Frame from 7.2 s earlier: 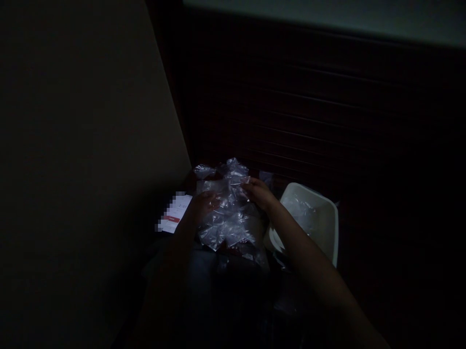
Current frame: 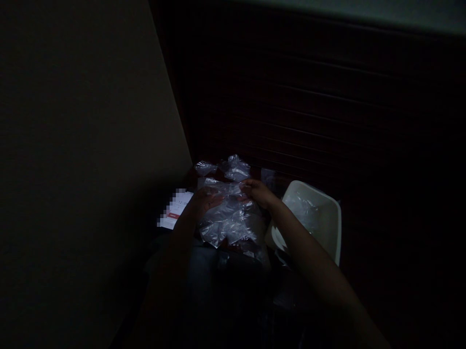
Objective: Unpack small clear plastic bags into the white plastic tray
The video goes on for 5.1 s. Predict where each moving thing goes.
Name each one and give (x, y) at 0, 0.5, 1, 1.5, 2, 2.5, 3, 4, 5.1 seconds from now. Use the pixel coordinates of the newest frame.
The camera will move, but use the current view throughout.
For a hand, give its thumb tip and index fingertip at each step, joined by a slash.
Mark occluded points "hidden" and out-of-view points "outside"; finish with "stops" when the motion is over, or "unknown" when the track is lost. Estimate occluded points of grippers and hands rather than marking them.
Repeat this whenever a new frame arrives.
left hand: (216, 195)/(214, 191) (218, 195)/(218, 192) (217, 196)/(218, 193) (218, 194)/(216, 190) (216, 195)/(215, 189) (214, 192)/(215, 190) (218, 191)/(217, 186) (229, 196)/(227, 193) (229, 195)/(228, 191)
right hand: (240, 188)/(240, 186) (239, 187)/(239, 186) (237, 191)/(238, 188) (239, 193)/(239, 188) (240, 190)/(240, 188) (244, 178)/(242, 185) (243, 189)/(243, 178) (243, 184)/(241, 172) (231, 200)/(228, 196)

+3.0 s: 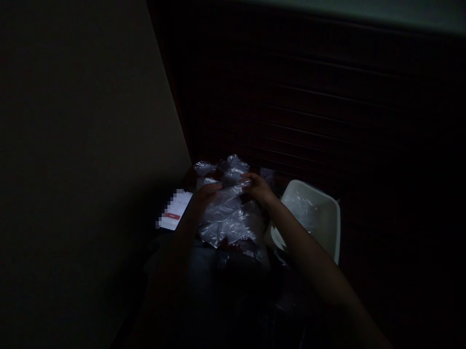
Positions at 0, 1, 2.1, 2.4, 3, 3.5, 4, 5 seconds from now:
left hand: (217, 191)/(217, 186) (229, 196)/(226, 192) (228, 195)/(227, 191) (227, 194)/(222, 186) (233, 200)/(219, 179) (228, 194)/(228, 191) (227, 197)/(228, 195) unknown
right hand: (242, 188)/(242, 177) (242, 183)/(240, 171) (230, 200)/(228, 196) (234, 193)/(232, 190) (232, 193)/(233, 189) (235, 188)/(237, 186) (236, 186)/(238, 190) (238, 179)/(240, 183)

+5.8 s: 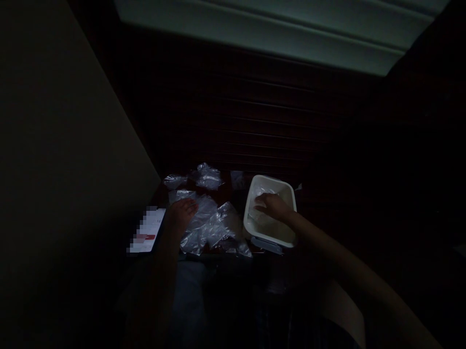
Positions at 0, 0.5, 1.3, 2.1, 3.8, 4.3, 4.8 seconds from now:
small clear plastic bag: (202, 213) (202, 213) (202, 213) (197, 211) (201, 198) (199, 200) (198, 195)
left hand: (181, 202)/(187, 199) (180, 202)/(185, 199) (180, 202)/(181, 199) (180, 199)/(180, 199) (198, 201)/(194, 200) unknown
right hand: (256, 204)/(257, 201) (254, 206)/(253, 201) (257, 184)/(254, 184) (212, 209)/(212, 211) (208, 182)/(209, 189) (201, 185)/(204, 190) (206, 182)/(209, 185)

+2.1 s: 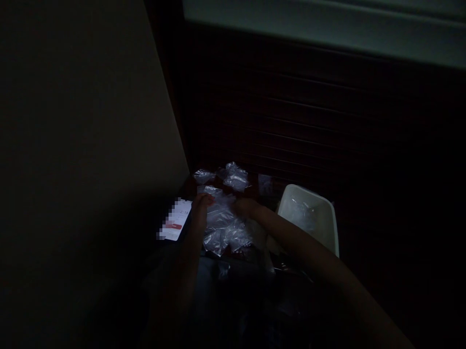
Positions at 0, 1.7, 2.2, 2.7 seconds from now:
small clear plastic bag: (221, 209) (228, 198) (226, 199) (225, 194)
left hand: (208, 195)/(208, 195) (226, 201)/(222, 198) unknown
right hand: (236, 211)/(236, 213) (237, 183)/(237, 190) (231, 186)/(232, 190) (236, 182)/(238, 186)

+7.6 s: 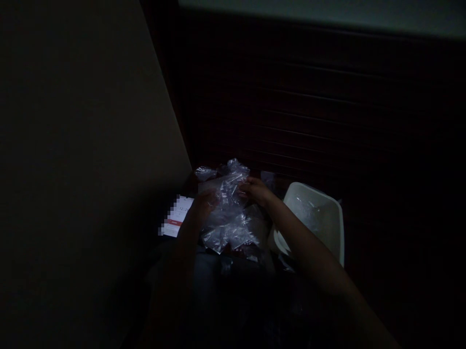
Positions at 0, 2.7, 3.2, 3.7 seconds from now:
right hand: (238, 186)/(242, 184) (240, 176)/(238, 179) (238, 188)/(238, 184) (235, 186)/(236, 182)

